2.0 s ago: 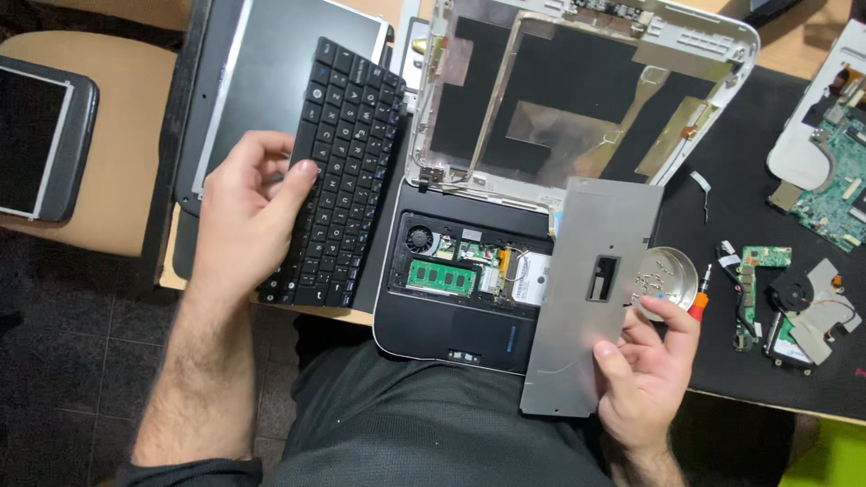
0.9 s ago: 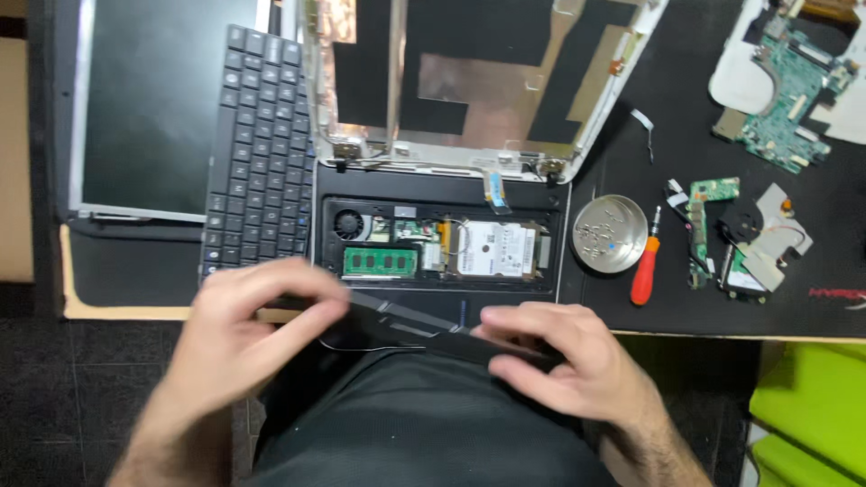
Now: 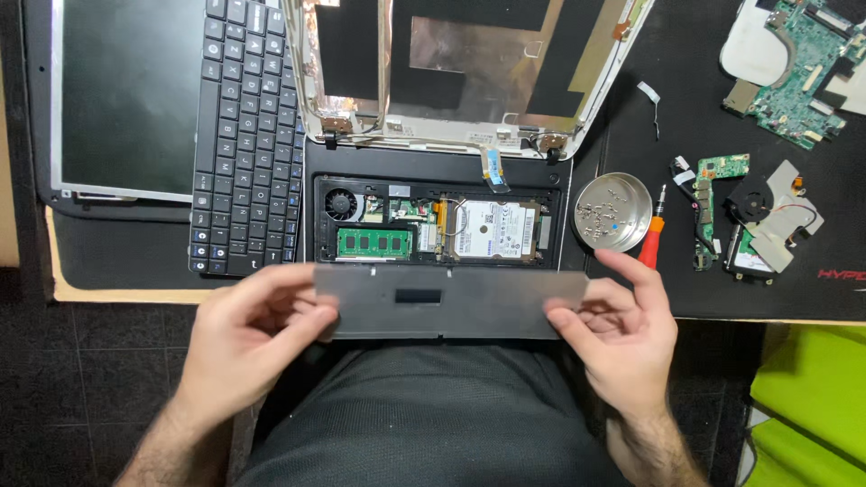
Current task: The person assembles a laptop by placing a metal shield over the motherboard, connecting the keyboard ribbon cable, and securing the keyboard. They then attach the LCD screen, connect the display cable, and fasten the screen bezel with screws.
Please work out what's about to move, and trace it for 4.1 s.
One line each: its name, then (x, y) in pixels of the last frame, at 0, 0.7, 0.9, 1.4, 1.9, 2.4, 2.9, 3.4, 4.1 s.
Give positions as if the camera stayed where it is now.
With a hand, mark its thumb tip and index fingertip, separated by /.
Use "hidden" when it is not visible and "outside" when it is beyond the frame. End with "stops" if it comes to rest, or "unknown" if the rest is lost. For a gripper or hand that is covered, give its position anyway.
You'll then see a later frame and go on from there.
silver metal shield plate: (449, 303) (454, 286) (444, 275) (428, 228) (431, 224) (430, 224) (430, 222) (431, 224) (435, 227)
left hand: (328, 319)/(323, 275) (330, 311)/(335, 249) (325, 294)/(323, 244) (332, 237)/(309, 189) (396, 283)/(369, 234) (398, 279)/(373, 233) (414, 278)/(393, 227) (415, 304)/(388, 225) (308, 239)/(331, 201)
right hand: (554, 313)/(601, 255) (558, 292)/(577, 252) (545, 298)/(573, 246) (512, 272)/(518, 242) (450, 304)/(456, 237) (439, 323)/(445, 236) (439, 321)/(450, 237) (435, 342)/(450, 231) (430, 340)/(423, 238)

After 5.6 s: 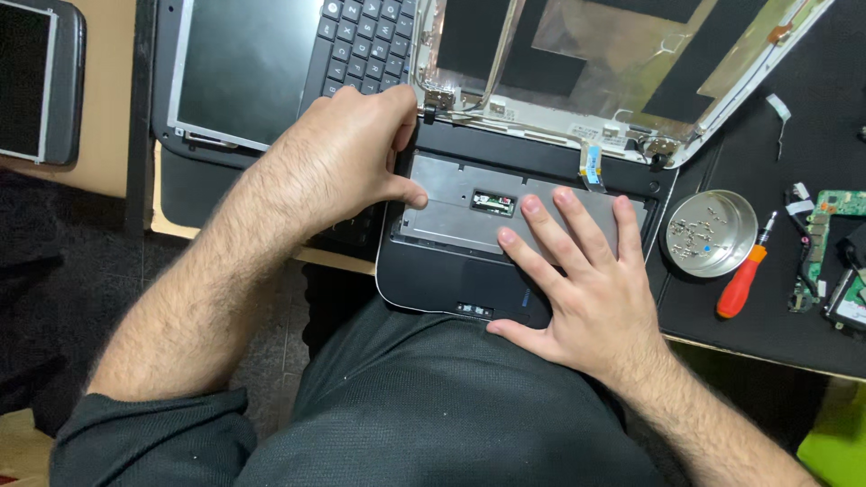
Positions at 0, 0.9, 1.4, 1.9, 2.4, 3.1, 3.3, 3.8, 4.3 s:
silver metal shield plate: (520, 216) (541, 211) (535, 213) (532, 212) (533, 215) (538, 217) stops
left hand: (425, 216)/(393, 153) (492, 266)/(482, 241) (496, 271)/(492, 238) (508, 259)/(479, 202) (508, 255)/(485, 200) (495, 194)/(483, 212) (500, 206)/(491, 210) (502, 199)/(488, 198) (504, 183)/(487, 194)
right hand: (485, 326)/(500, 230) (566, 319)/(580, 321) (530, 297)/(551, 250) (508, 298)/(528, 230) (512, 302)/(535, 238) (508, 291)/(534, 235) stops

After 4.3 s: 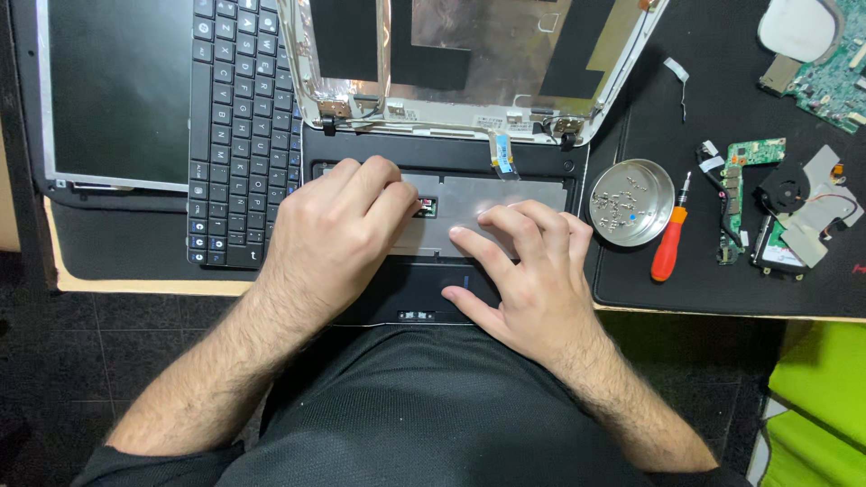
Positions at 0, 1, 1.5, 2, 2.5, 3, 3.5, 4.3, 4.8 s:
black laptop keyboard: (245, 124) (244, 141) (271, 178) (430, 200) (430, 296) (432, 281) (435, 281) (421, 257) (419, 239)
left hand: (413, 186)/(396, 200) (198, 217)/(213, 200) (358, 299)/(333, 252) (310, 234)/(313, 229) (331, 421)/(340, 234) (394, 316)/(385, 255) (413, 277)/(394, 281) (404, 227)/(398, 223) (400, 231)/(395, 218)
right hand: (445, 289)/(458, 234) (449, 289)/(458, 238) (455, 348)/(454, 261) (543, 260)/(561, 214) (544, 306)/(559, 295) (532, 311)/(534, 294) (517, 322)/(521, 300) (425, 237)/(431, 228) (427, 245)/(422, 223)

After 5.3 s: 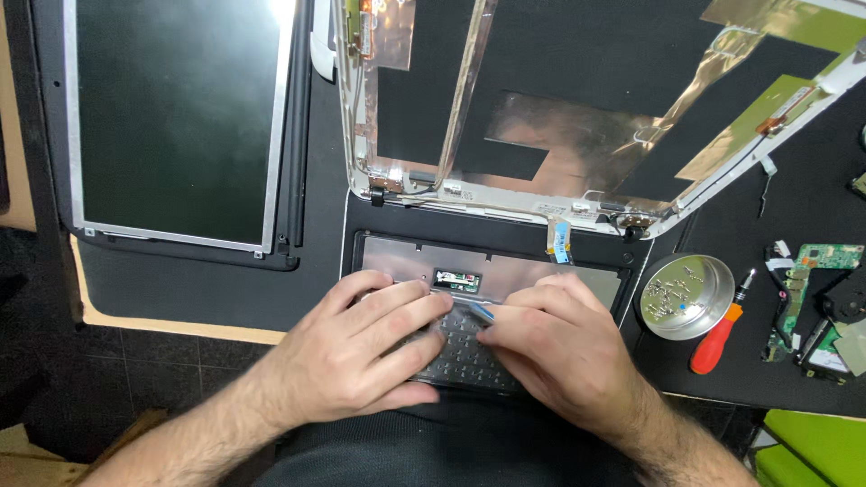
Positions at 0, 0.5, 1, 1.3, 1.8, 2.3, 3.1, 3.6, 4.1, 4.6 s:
black laptop keyboard: (468, 344) (469, 378) (462, 355) (462, 353) (459, 354) (462, 349) stops
left hand: (443, 403)/(432, 340) (433, 441)/(429, 376) (445, 315)/(448, 299) (435, 291)/(434, 298) (438, 325)/(437, 300) (438, 333)/(440, 306) (461, 385)/(439, 315) (459, 387)/(441, 314) (456, 394)/(438, 321) (457, 392)/(440, 315)
right hand: (490, 337)/(484, 334) (481, 350)/(486, 350) (480, 343)/(459, 325) (486, 333)/(458, 304) stops

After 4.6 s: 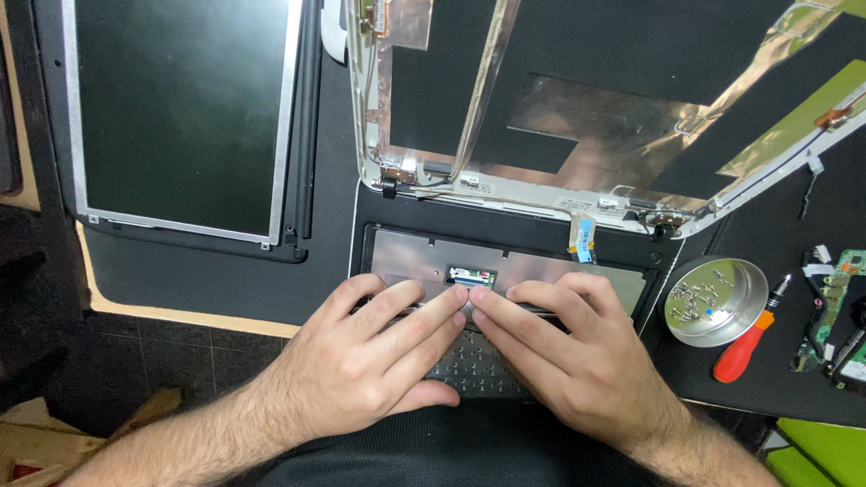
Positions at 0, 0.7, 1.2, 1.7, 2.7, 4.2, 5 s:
left hand: (471, 396)/(455, 315) (472, 398)/(457, 314) (468, 400)/(457, 317) (470, 403)/(454, 321) (462, 413)/(455, 320) stops
right hand: (497, 336)/(476, 310) (501, 335)/(479, 310) (500, 341)/(477, 315) (503, 347)/(474, 316) (508, 349)/(475, 323) (503, 346)/(478, 318) (497, 339)/(482, 314)

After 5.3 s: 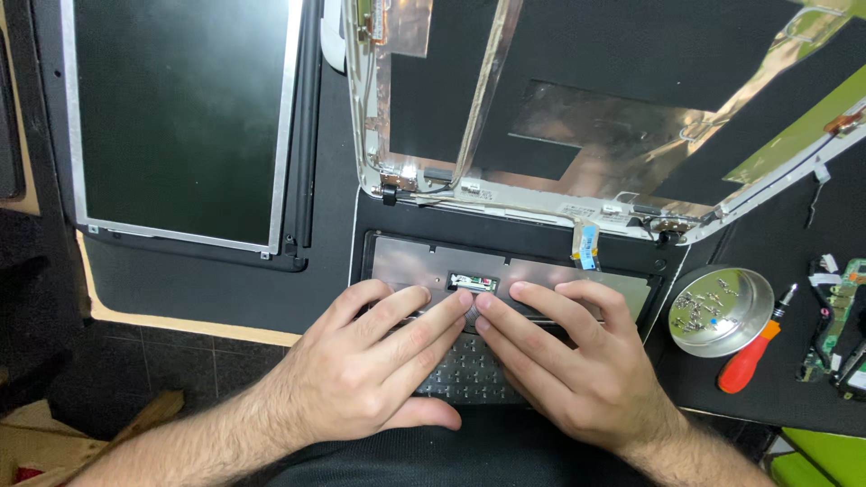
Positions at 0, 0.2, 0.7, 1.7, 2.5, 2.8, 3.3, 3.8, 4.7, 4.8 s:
left hand: (474, 426)/(455, 316) (480, 429)/(458, 315) (484, 441)/(462, 319) (486, 427)/(466, 318) (495, 411)/(472, 324) (495, 412)/(471, 325) (499, 411)/(473, 326) (494, 408)/(467, 331) (491, 411)/(458, 340) (492, 411)/(455, 340)
right hand: (497, 348)/(483, 322) (497, 349)/(483, 323) (495, 353)/(487, 330) (489, 355)/(485, 326) (488, 356)/(489, 325) (489, 354)/(486, 324) (492, 352)/(486, 323) (495, 342)/(509, 346) (491, 353)/(488, 341) (526, 359)/(535, 350)

